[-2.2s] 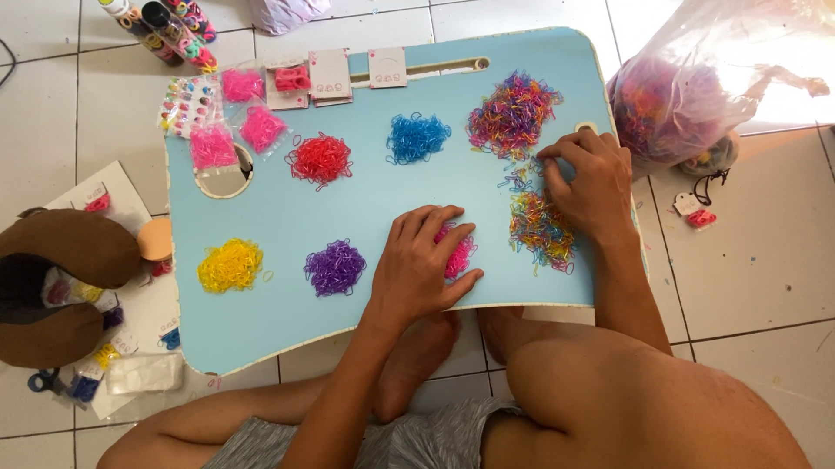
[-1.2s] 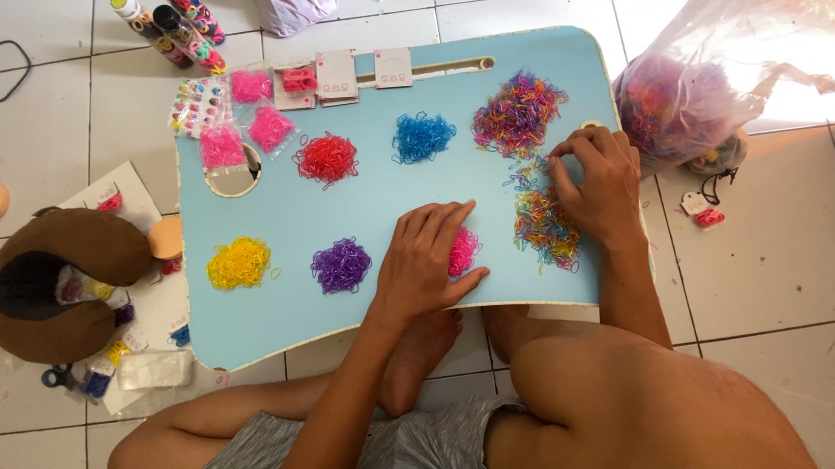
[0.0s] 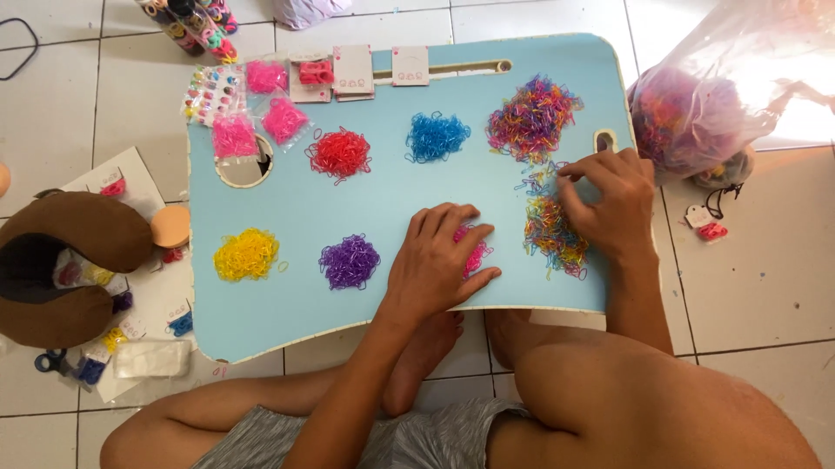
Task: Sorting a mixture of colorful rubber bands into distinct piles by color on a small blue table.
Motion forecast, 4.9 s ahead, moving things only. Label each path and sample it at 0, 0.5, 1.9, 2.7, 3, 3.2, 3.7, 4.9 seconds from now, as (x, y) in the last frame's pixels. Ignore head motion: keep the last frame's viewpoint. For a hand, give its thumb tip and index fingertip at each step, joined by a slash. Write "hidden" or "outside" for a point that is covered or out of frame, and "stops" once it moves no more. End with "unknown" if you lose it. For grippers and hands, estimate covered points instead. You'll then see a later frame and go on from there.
left hand: (494, 268)/(486, 227) (492, 271)/(489, 226) (466, 242)/(465, 241) (345, 258)/(346, 258) (344, 257)/(344, 258) (342, 259)/(338, 257) (357, 255)/(349, 250) (541, 204)/(540, 199)
right hand: (562, 174)/(561, 175) (528, 176)/(530, 176) (492, 223)/(491, 215) (535, 178)/(538, 180) (536, 180)/(538, 182) (548, 172)/(548, 169) (534, 193)/(537, 195) (552, 191)/(551, 192)

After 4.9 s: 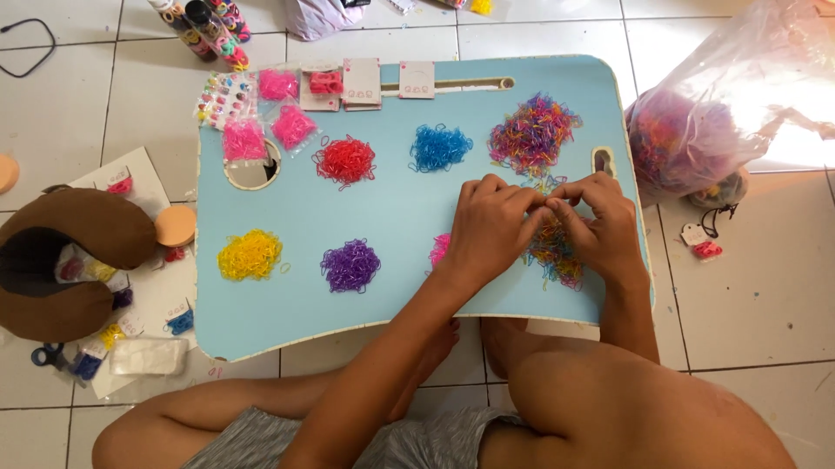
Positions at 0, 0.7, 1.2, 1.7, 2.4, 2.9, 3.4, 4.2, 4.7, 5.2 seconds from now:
red rubber band: hidden hidden hidden (575, 274) (525, 269) (394, 170) hidden hidden hidden hidden
yellow rubber band: (545, 201) (278, 238) (237, 246) hidden hidden hidden hidden hidden hidden hidden
left hand: (541, 209)/(540, 204) (281, 234)/(282, 234) (241, 244)/(233, 242) (239, 252)/(223, 239) (517, 289)/(512, 261) (389, 166)/(395, 171) (398, 172)/(394, 161) (506, 187)/(510, 189) (508, 202)/(519, 195) (505, 195)/(508, 177)
right hand: (552, 197)/(551, 197) (546, 193)/(545, 197) (539, 214)/(542, 212) (584, 283)/(589, 282) (531, 271)/(527, 261) (559, 217)/(558, 210) (540, 203)/(537, 196) (584, 222)/(593, 215) (557, 276)/(559, 266) (584, 223)/(587, 216)

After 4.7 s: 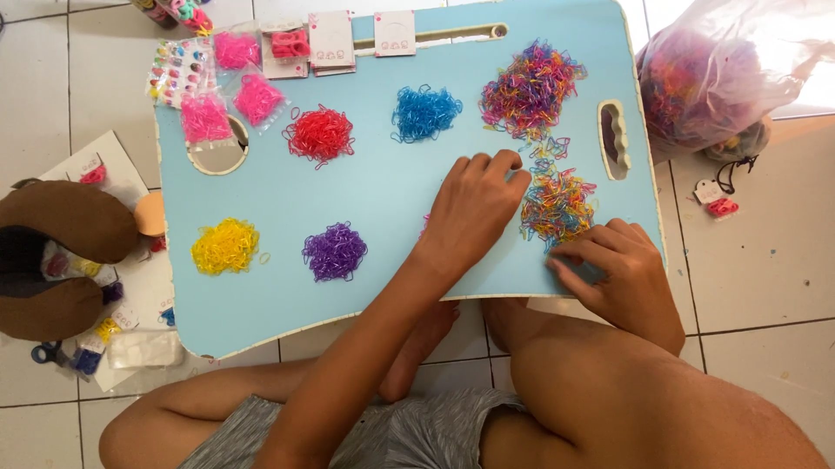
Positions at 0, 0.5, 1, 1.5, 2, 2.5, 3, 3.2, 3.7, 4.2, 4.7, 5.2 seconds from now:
blue rubber band: (519, 169) (505, 168) (442, 114) hidden hidden hidden hidden hidden hidden hidden hidden hidden
left hand: (498, 186)/(510, 178) (497, 177)/(499, 158) (455, 136)/(460, 133) (471, 207)/(468, 195) (470, 246)/(456, 203) (471, 252)/(459, 211) stops
right hand: (553, 266)/(555, 255) (583, 205)/(585, 198) (577, 210)/(580, 203) (573, 212)/(574, 206) (581, 207)/(572, 203) (561, 200)/(554, 201) (581, 152)/(565, 154) (578, 189)/(552, 187) (566, 180)/(549, 175) (528, 151)/(540, 155) (516, 161)/(515, 158) (539, 128)/(538, 119)

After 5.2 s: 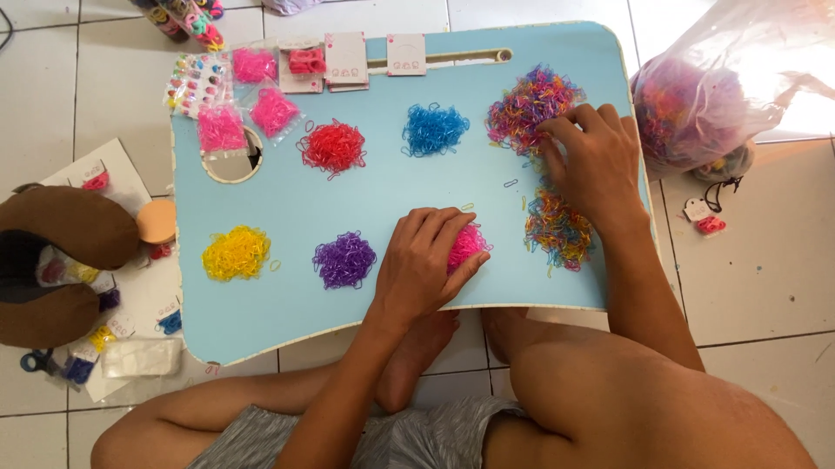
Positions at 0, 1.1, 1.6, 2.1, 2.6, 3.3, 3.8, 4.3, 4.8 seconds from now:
right hand: (546, 138)/(545, 129) (558, 158)/(554, 159) (562, 158)/(561, 156) (562, 164)/(562, 164) (572, 165)/(572, 163) (563, 173)/(563, 169) (572, 172)/(569, 166) (573, 153)/(563, 144) (572, 139)/(567, 140)

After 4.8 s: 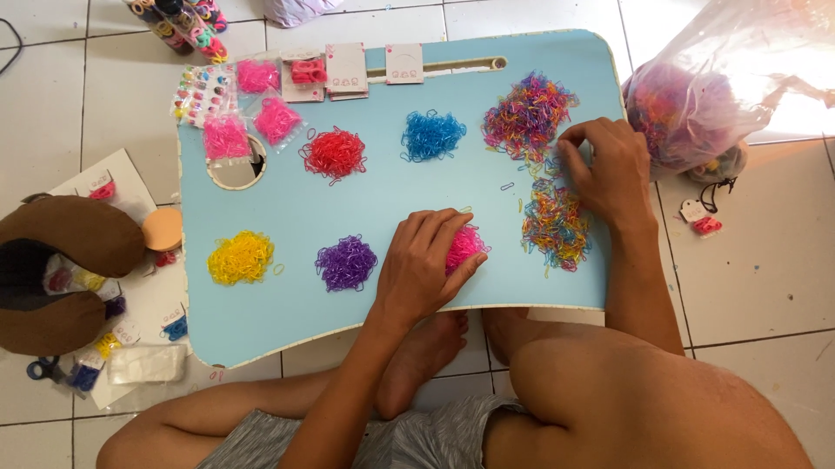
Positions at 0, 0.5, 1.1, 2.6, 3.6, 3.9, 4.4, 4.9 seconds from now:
purple rubber band: (508, 186) (508, 186) (508, 186) hidden (461, 219) (331, 240) hidden hidden
left hand: (481, 255)/(470, 215) (471, 244)/(462, 196) (462, 210)/(458, 203) (433, 221)/(434, 217) (457, 223)/(456, 220) (328, 245)/(328, 245) (335, 250)/(332, 243) (476, 230)/(472, 210)
right hand: (568, 140)/(563, 142) (501, 189)/(496, 188) (529, 170)/(530, 170) (518, 185)/(516, 171) (512, 195)/(512, 190) (519, 204)/(519, 202) (503, 220)/(517, 219) (501, 211)/(497, 212)

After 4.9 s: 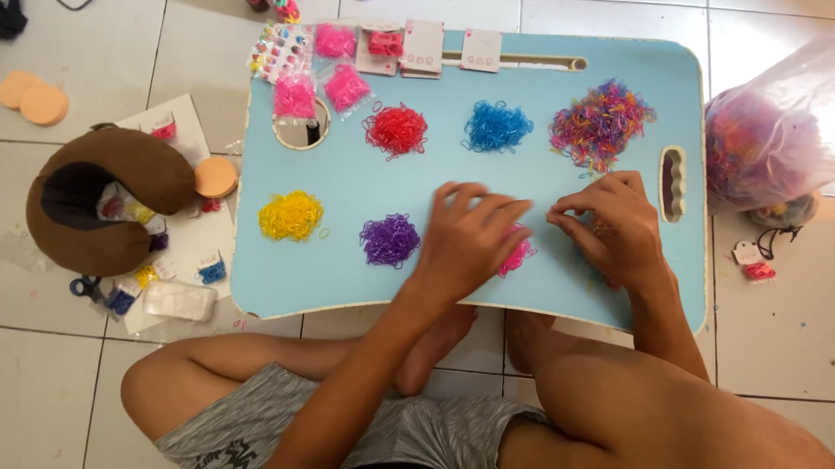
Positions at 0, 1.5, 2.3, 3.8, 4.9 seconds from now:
yellow rubber band: (548, 215) (272, 211) hidden hidden hidden
left hand: (530, 223)/(530, 202) (271, 209)/(267, 209) (274, 211)/(269, 211) (541, 158)/(549, 152) (599, 255)/(591, 260)
right hand: (556, 208)/(553, 208) (601, 183)/(596, 183) (624, 166)/(629, 162) (626, 166)/(620, 168) (624, 167)/(616, 169)

